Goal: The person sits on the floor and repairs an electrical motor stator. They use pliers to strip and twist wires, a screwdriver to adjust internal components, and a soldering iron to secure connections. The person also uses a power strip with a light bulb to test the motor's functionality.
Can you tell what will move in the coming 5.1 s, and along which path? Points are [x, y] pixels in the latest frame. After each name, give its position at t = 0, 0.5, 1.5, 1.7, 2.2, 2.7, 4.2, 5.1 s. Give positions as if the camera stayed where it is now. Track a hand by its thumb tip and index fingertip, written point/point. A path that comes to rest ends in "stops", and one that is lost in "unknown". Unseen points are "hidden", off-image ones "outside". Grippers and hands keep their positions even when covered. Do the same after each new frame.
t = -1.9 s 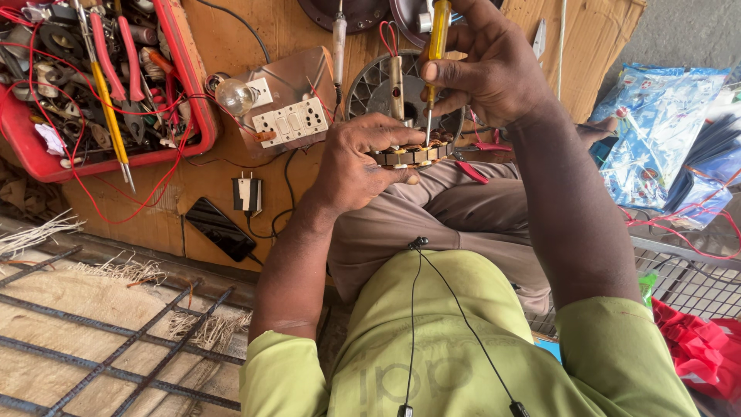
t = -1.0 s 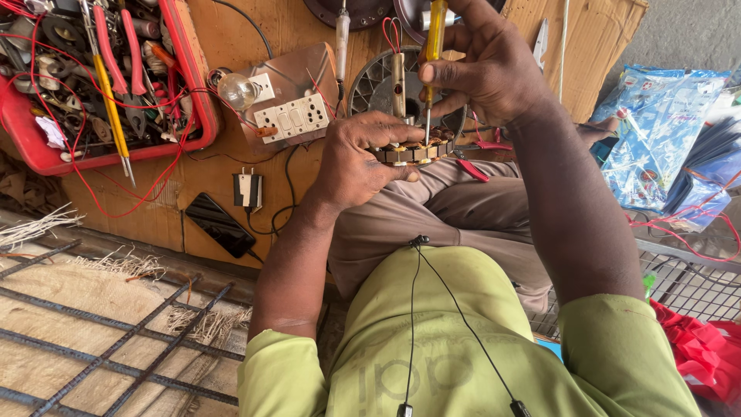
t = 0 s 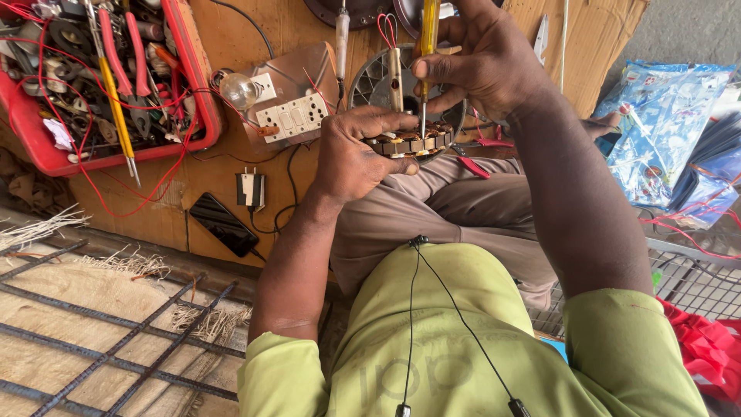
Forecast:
motor stator with copper windings and shaft: [411, 141] [414, 131] [430, 125] [428, 126] [405, 126] [448, 132] [437, 129] [439, 122]
yellow-handled tester screwdriver: [426, 49] [555, 1] [515, 151] [507, 149] [496, 146] [486, 144] [654, 73] [500, 162]
left hand: [415, 168]/[412, 120] [420, 159]/[414, 113] [440, 151]/[433, 104] [433, 155]/[429, 108] [433, 151]/[429, 111] [456, 160]/[455, 113] [445, 156]/[443, 113] [448, 149]/[459, 117]
right hand: [417, 64]/outside outside [522, 167]/[527, 154] [506, 166]/[507, 144] [464, 157]/[450, 151] [497, 161]/[476, 145] [613, 139]/[596, 125] [483, 139]/[478, 142]

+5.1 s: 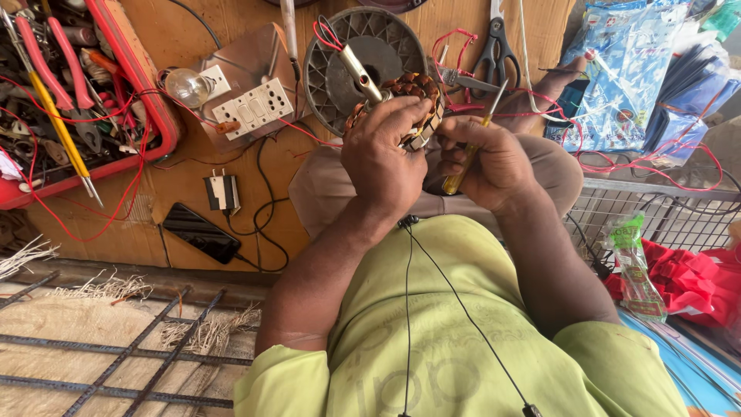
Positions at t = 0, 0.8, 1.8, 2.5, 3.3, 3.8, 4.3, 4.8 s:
motor stator with copper windings and shaft: [405, 110] [377, 85] [362, 77] [331, 109] [272, 79] [332, 111] [380, 122] [389, 132]
yellow-handled tester screwdriver: [472, 145] [462, 142] [453, 120] hidden hidden [448, 109] stops
pink-handled pliers: [65, 81] [65, 81] [65, 81] [65, 81] [65, 81] [65, 81] [65, 81] [67, 115]
left hand: [418, 137]/[426, 102] [394, 104]/[378, 59] [365, 101]/[320, 37] [84, 156]/[84, 159] [260, 126]/[248, 104] [316, 147]/[298, 110] [249, 149]/[229, 122] [94, 156]/[93, 160]
right hand: [453, 123]/[448, 127] [462, 150]/[459, 115] [449, 110]/[448, 98] [389, 166]/[397, 126] [296, 144]/[285, 96] [357, 156]/[373, 56] [406, 167]/[412, 84] [545, 128]/[554, 109]

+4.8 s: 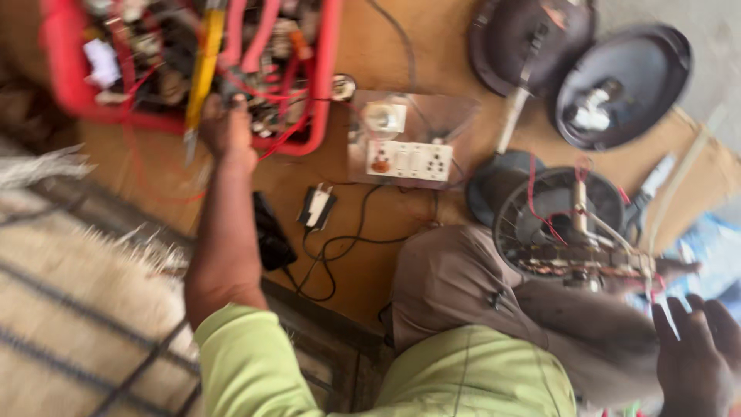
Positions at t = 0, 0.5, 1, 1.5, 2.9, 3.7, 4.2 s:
motor stator with copper windings and shaft: [585, 259] [585, 259] [585, 259] [585, 259] [610, 283] [623, 276] [624, 278]
pink-handled pliers: [243, 49] [202, 96] [530, 363] [669, 353] [650, 362] [656, 365] [657, 369]
left hand: [237, 95]/[231, 98] [148, 114]/[160, 116] [420, 373]/[400, 317] [668, 320]/[677, 268] [616, 302]/[649, 290] [631, 293]/[666, 284] [631, 297]/[669, 288]
right hand: [696, 307]/[708, 295] [698, 309]/[712, 295] [651, 363]/[651, 302] [640, 397]/[633, 380] [606, 413]/[602, 381] outside/[595, 378] outside/[607, 411]

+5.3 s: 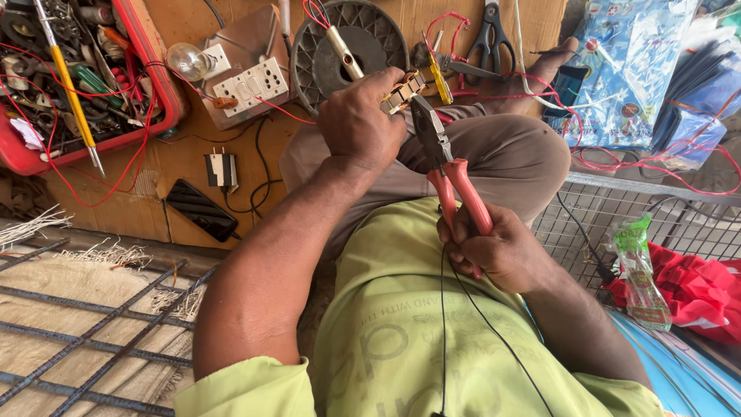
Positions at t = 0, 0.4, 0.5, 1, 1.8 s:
motor stator with copper windings and shaft: [402, 93] [406, 94] [405, 94] [398, 97] [382, 90]
left hand: [394, 104]/[399, 74] [400, 102]/[404, 75] [400, 103]/[405, 77] [395, 108]/[393, 77] [377, 104]/[380, 71]
right hand: [464, 257]/[469, 244] [471, 257]/[469, 241] [471, 258]/[465, 241] [468, 258]/[454, 236] [448, 257]/[449, 238]

